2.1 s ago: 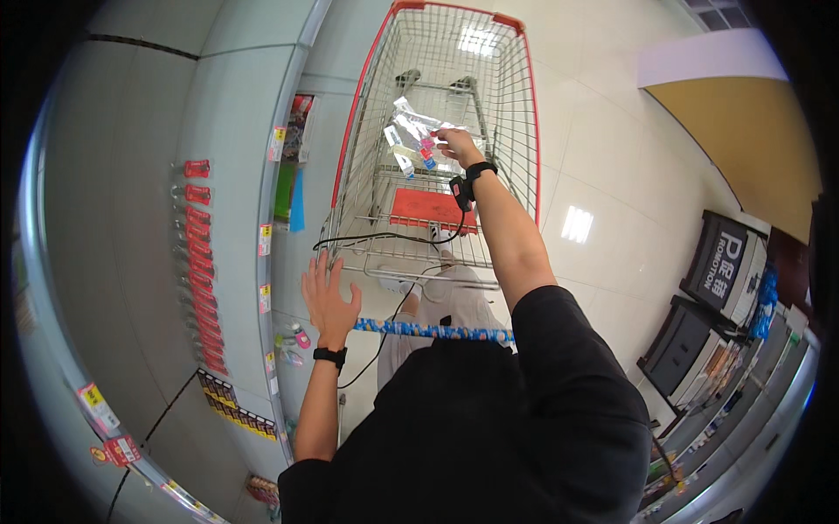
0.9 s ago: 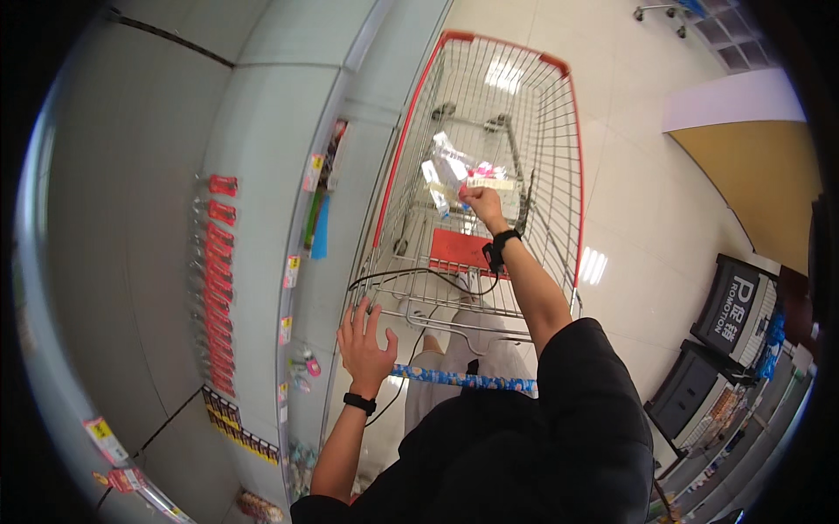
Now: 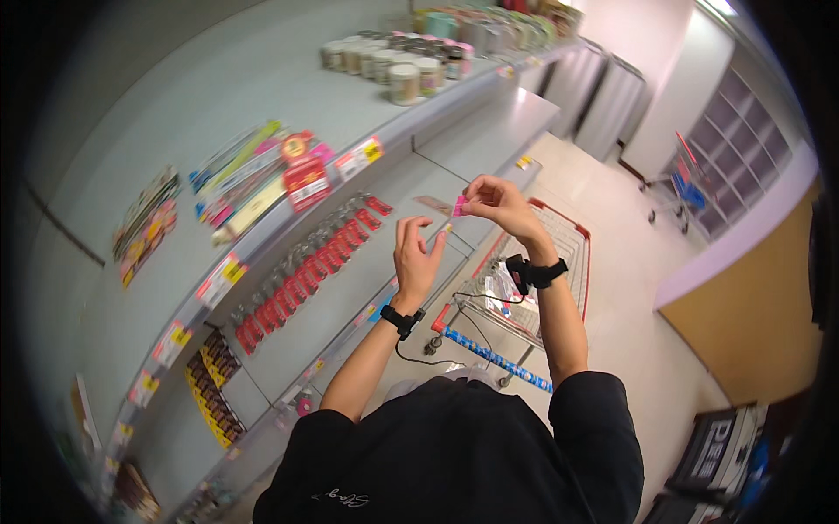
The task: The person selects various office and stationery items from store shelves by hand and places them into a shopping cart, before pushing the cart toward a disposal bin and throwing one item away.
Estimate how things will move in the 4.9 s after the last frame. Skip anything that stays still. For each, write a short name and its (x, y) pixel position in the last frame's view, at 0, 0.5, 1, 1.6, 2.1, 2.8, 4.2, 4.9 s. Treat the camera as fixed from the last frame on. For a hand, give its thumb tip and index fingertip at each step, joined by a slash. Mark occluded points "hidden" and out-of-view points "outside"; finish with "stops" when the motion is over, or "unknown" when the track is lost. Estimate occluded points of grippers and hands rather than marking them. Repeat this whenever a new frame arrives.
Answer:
clear ruler pack with pink end: (443, 207) (314, 231) (253, 147) hidden hidden hidden hidden hidden
pink patterned ruler pack: (507, 266) (507, 266) (507, 266) (507, 266) (507, 266) (507, 266) (501, 280) (537, 258)
left hand: (442, 238)/(429, 219) (309, 264)/(304, 263) (240, 132)/(238, 129) (416, 241)/(420, 227) (440, 290)/(436, 287) (454, 352)/(450, 348) (450, 325)/(442, 324) (451, 344)/(453, 338)
right hand: (466, 208)/(471, 199) (373, 201)/(364, 172) (438, 206)/(435, 192) (597, 185)/(590, 190) (560, 220)/(557, 221) (488, 269)/(484, 268) (494, 289)/(502, 290) (545, 271)/(542, 278)

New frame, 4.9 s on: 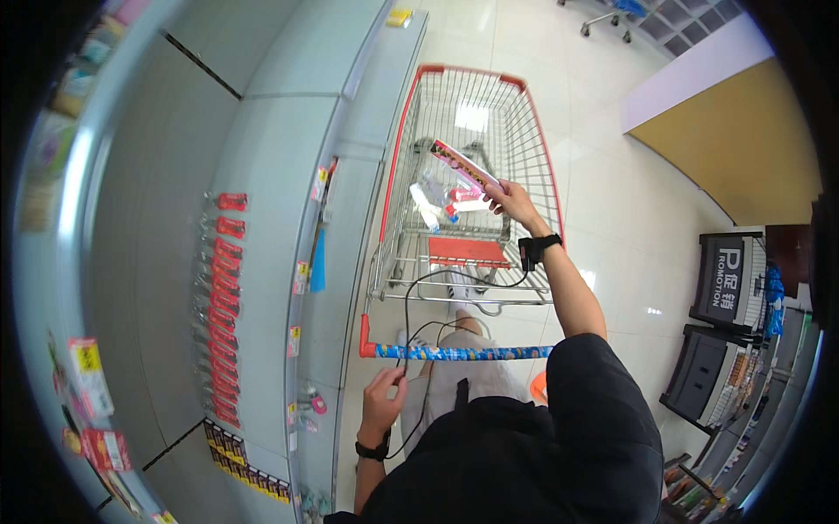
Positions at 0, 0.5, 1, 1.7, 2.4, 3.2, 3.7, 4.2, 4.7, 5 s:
pink patterned ruler pack: (465, 168) (427, 74) hidden (100, 428) (103, 431) (108, 437) stops
left hand: (400, 377)/(399, 368) (316, 301)/(323, 301) (345, 414)/(345, 407) (343, 480)/(338, 468) (342, 494)/(332, 477) (364, 497)/(356, 481) (380, 452)/(343, 432) (348, 317)/(351, 310) (318, 319)/(324, 311) (335, 277)/(340, 272)
right hand: (485, 185)/(485, 193) (443, 127)/(449, 115) unknown

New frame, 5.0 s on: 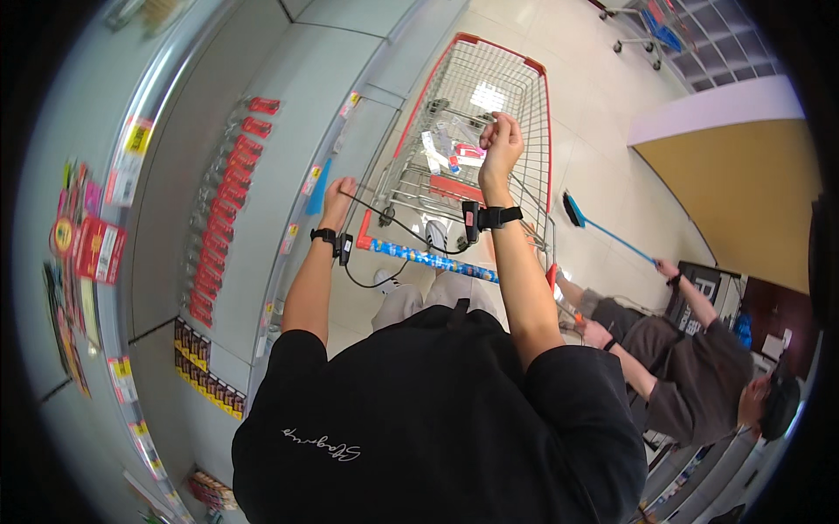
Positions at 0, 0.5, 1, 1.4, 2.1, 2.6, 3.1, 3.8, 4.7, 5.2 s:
clear ruler pack with blue end: hidden hidden (455, 146) (452, 146) (463, 129) (396, 29) (63, 264) (47, 246) hidden hidden
left hand: (347, 177)/(351, 177) (348, 284)/(341, 290) (478, 301)/(472, 298) (459, 268)/(452, 262) (446, 257)/(444, 258) (405, 267)/(428, 285) (262, 311)/(290, 314) (259, 325)/(281, 323) (419, 325)/(423, 315) (457, 284)/(457, 279)
right hand: (504, 115)/(494, 113) (489, 112)/(484, 115) (453, 152)/(455, 152) (440, 167)/(447, 162) (466, 132)/(470, 126) (403, 74)/(406, 52) (50, 233)/(43, 223) (42, 221)/(43, 214) outside (490, 148)/(487, 150)

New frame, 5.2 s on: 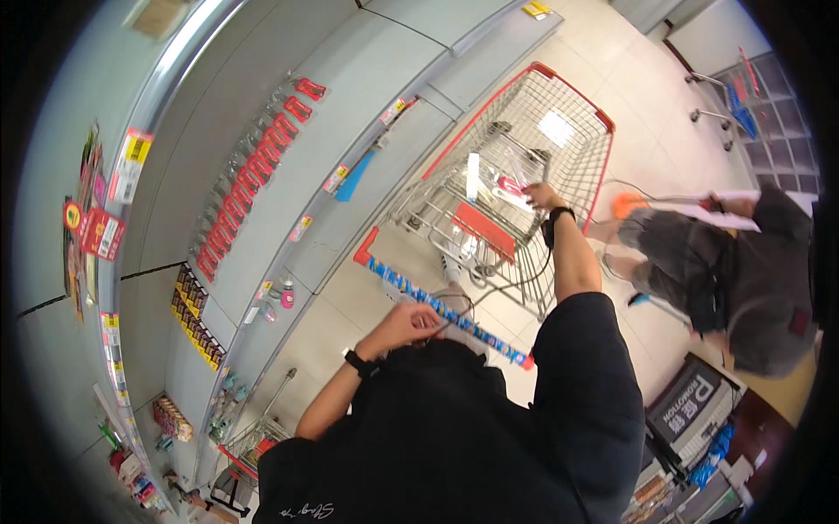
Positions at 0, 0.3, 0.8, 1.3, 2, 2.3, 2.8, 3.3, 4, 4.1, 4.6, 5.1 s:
red-trimmed wire shopping cart: (505, 203) (504, 200) (509, 201) (509, 200) (537, 174) stops
red-handled cutlery pack: (510, 186) (510, 186) (513, 185) (516, 182) (456, 150) (413, 141) (339, 105) (307, 88) (303, 117) hidden hidden hidden
left hand: (433, 327)/(435, 321) (465, 314)/(462, 301) (480, 306)/(466, 293) (480, 305)/(460, 291) (458, 283)/(466, 274) (391, 208)/(396, 200) (337, 103)/(342, 108) (311, 82)/(311, 81) (307, 108)/(310, 111) (308, 104)/(304, 111) (310, 128)/(295, 124) (333, 114)/(317, 115)
right hand: (521, 188)/(518, 188) (512, 196)/(515, 200) (519, 194)/(516, 191) (519, 186)/(517, 184) (468, 147)/(479, 147) (421, 143)/(434, 144) (434, 146)/(438, 141) (524, 189)/(525, 190) (536, 190)/(535, 191) (536, 187)/(536, 190) (524, 193)/(523, 195) (512, 202)/(511, 204)

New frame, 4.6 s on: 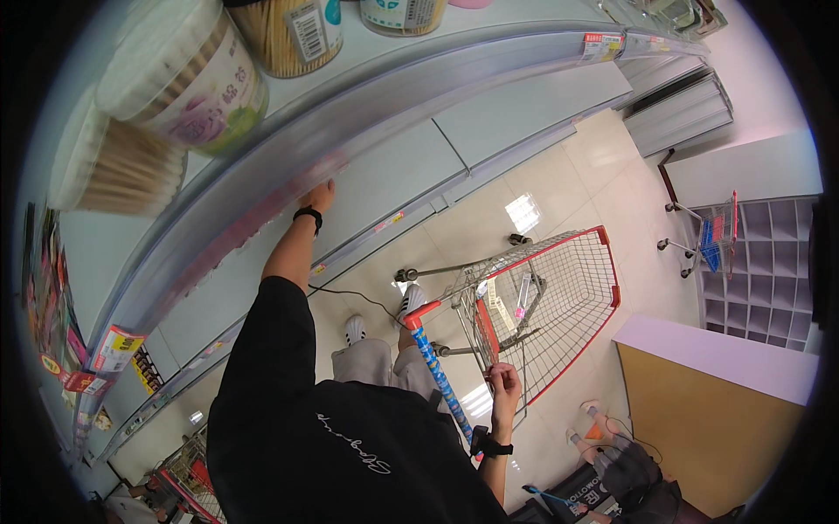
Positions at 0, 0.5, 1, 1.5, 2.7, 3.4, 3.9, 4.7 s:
red-trimmed wire shopping cart: (524, 314) (524, 314) (511, 305) (507, 311) (516, 297) (507, 347) (491, 387) (491, 387)
cream ruler pack: hidden hidden hidden (501, 347) (473, 283) (548, 317) (372, 518) (55, 236)
left hand: (333, 182)/(320, 167) (362, 181)/(346, 169) (437, 332)/(439, 324) (429, 343)/(412, 331) (404, 367)/(392, 366) (401, 402)/(391, 400) (346, 390)/(351, 385) (238, 365)/(239, 360)
right hand: (496, 368)/(494, 367) (482, 367)/(480, 366) (461, 352)/(483, 337) (546, 364)/(557, 351) (472, 291)/(471, 287) (545, 318)/(552, 318) (387, 478)/(388, 477) (56, 195)/(57, 187)

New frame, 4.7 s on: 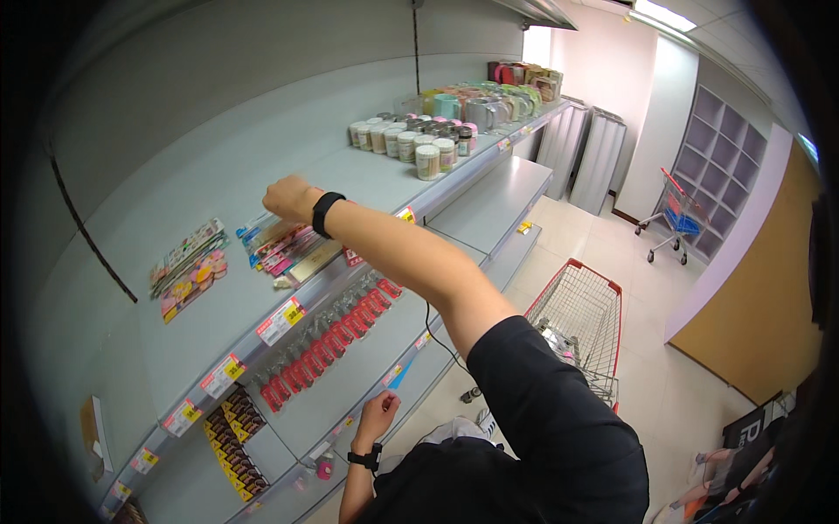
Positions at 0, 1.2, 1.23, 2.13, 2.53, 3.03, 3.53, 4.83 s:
red-trimmed wire shopping cart: (577, 334) (568, 306) (569, 306) (559, 312) (561, 312) (571, 320) stops
cream ruler pack: (278, 225) hidden hidden hidden hidden hidden (311, 222) hidden
white ruler pack with blue end: (525, 330) (525, 330) (525, 330) (534, 350) (543, 313) (555, 251) (421, 301) hidden
left hand: (400, 399)/(398, 399) (532, 366)/(532, 357) (533, 365)/(533, 356) (543, 362)/(530, 360) (543, 361)/(531, 359) (526, 323)/(532, 315) (423, 322)/(434, 308) (347, 203)/(345, 198)
right hand: (279, 207)/(280, 204) (614, 268)/(611, 270) (608, 274)/(605, 275) (526, 353)/(526, 356) (544, 322)/(543, 322) (563, 276)/(564, 273) (458, 310)/(445, 298) (611, 277)/(608, 279)

